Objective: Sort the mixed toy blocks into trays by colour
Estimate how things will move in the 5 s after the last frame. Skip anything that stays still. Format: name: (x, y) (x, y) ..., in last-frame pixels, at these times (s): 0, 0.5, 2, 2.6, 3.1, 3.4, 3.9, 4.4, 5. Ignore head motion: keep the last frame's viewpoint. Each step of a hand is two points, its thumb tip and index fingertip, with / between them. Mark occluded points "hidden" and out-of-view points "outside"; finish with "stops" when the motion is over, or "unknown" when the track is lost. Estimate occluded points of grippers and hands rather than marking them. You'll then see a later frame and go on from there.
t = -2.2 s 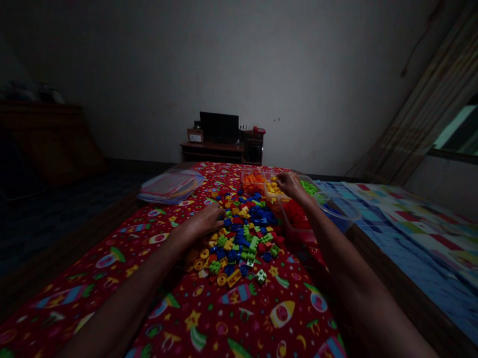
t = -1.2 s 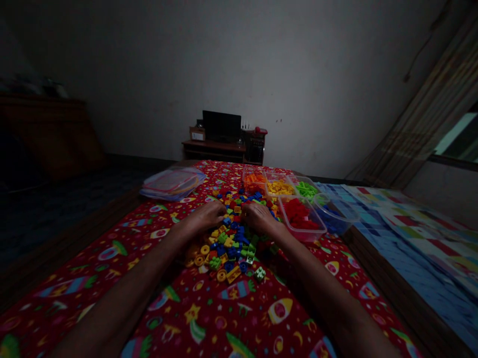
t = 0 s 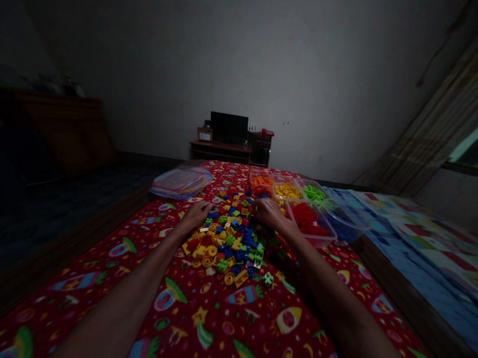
yellow toy block: hidden hidden hidden (220, 228) (236, 212) (242, 208) hidden hidden hidden
left hand: (213, 205)/(215, 211) (212, 207)/(215, 211) (216, 209)/(216, 211) (209, 238)/(219, 229) (235, 218)/(238, 207) (242, 218)/(243, 192) (240, 215)/(243, 199) (227, 234)/(234, 229) (229, 226)/(238, 213)
right hand: (254, 210)/(254, 210) (281, 183)/(281, 180) (266, 200)/(264, 203) (229, 234)/(229, 238) (254, 216)/(244, 213) (251, 218)/(239, 209) (256, 214)/(255, 218) (287, 186)/(289, 179) (269, 197)/(266, 203)

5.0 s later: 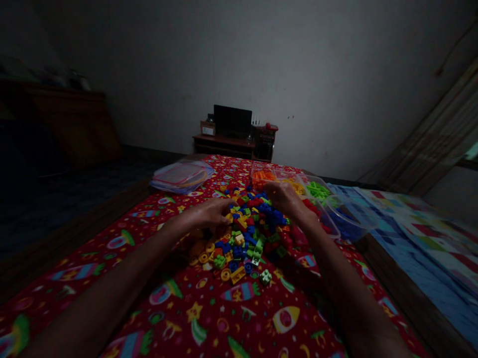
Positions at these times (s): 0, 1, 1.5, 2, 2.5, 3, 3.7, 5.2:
pile of mixed toy blocks: (240, 235) (240, 235) (240, 235) (252, 229) (255, 227) (253, 215) (256, 219) (254, 220)
left hand: (227, 221)/(238, 208) (232, 206)/(232, 205) (196, 278)/(196, 225) (250, 251)/(249, 219) (265, 210)/(263, 194) (273, 268)/(281, 268) (250, 204)/(254, 198) (225, 197)/(226, 197)
right hand: (270, 192)/(266, 198) (288, 183)/(289, 179) (264, 197)/(261, 200) (263, 199)/(259, 202) (273, 189)/(271, 192) (273, 190)/(271, 195) (275, 203)/(267, 200) (259, 208)/(260, 203)

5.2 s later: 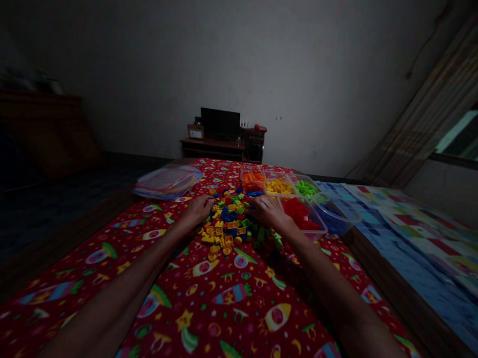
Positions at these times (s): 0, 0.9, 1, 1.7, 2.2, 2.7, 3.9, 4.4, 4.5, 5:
blue toy block: hidden hidden hidden hidden (272, 192) (335, 189) hidden hidden hidden hidden
blue toy block: hidden hidden hidden hidden hidden hidden hidden (301, 182) (319, 183) hidden
left hand: (214, 201)/(216, 201) (215, 199)/(219, 198) (218, 199)/(222, 197) (232, 218)/(234, 212) (233, 212)/(235, 206) stops
right hand: (249, 210)/(250, 205) (329, 191)/(327, 190) (332, 193)/(330, 192) (265, 211)/(255, 212) (277, 193)/(275, 194) (335, 187)/(335, 188) unknown

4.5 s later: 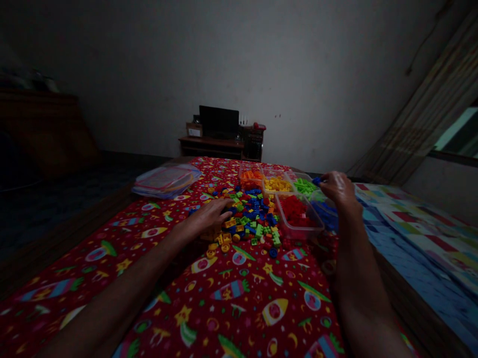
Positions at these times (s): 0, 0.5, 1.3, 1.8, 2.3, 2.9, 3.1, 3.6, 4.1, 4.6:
blue toy block: hidden hidden hidden (241, 205) (243, 202) (330, 196) hidden hidden hidden hidden
yellow toy block: hidden hidden hidden hidden hidden hidden hidden (224, 213) (225, 210) (235, 207)
left hand: (231, 212)/(234, 204) (229, 209)/(232, 204) (233, 215)/(235, 209) (240, 208)/(241, 205) (243, 201)/(235, 206) (213, 196)/(213, 200) (214, 200)/(215, 200) (214, 225)/(216, 224) (223, 215)/(222, 211) (233, 210)/(230, 211)
right hand: (321, 185)/(318, 183) (285, 184)/(281, 185) (259, 210)/(246, 201) (250, 210)/(237, 205) (244, 208)/(239, 204) (331, 189)/(330, 184) (312, 179)/(309, 177) (229, 228)/(224, 227) (239, 212)/(232, 204) (236, 214)/(232, 205)

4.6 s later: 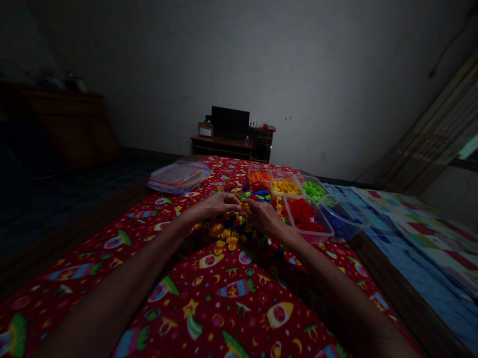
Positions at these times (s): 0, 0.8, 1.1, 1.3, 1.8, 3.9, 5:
yellow toy block: (244, 207) (279, 184) hidden hidden hidden hidden hidden
left hand: (242, 209)/(239, 210) (221, 189)/(221, 192) (211, 194)/(214, 198) (213, 197)/(217, 198) (220, 198)/(225, 199) (217, 198)/(222, 200) (217, 201)/(222, 202)
right hand: (245, 214)/(241, 205) (279, 182)/(278, 183) (275, 180)/(275, 181) (256, 204)/(256, 209) (252, 228)/(248, 227) (286, 188)/(281, 191) (256, 174)/(257, 176)

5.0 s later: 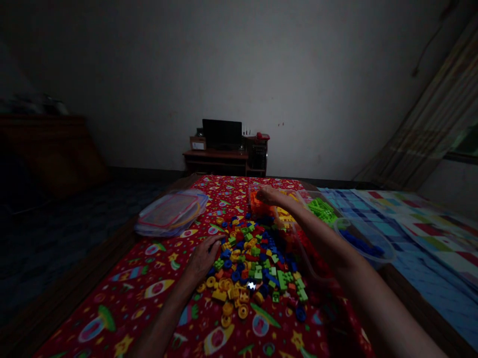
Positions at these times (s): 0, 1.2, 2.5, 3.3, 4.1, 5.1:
left hand: (219, 242)/(225, 239) (220, 243)/(226, 237) (225, 244)/(229, 241) (239, 248)/(243, 242) (243, 252)/(244, 249) (240, 236)/(241, 231)

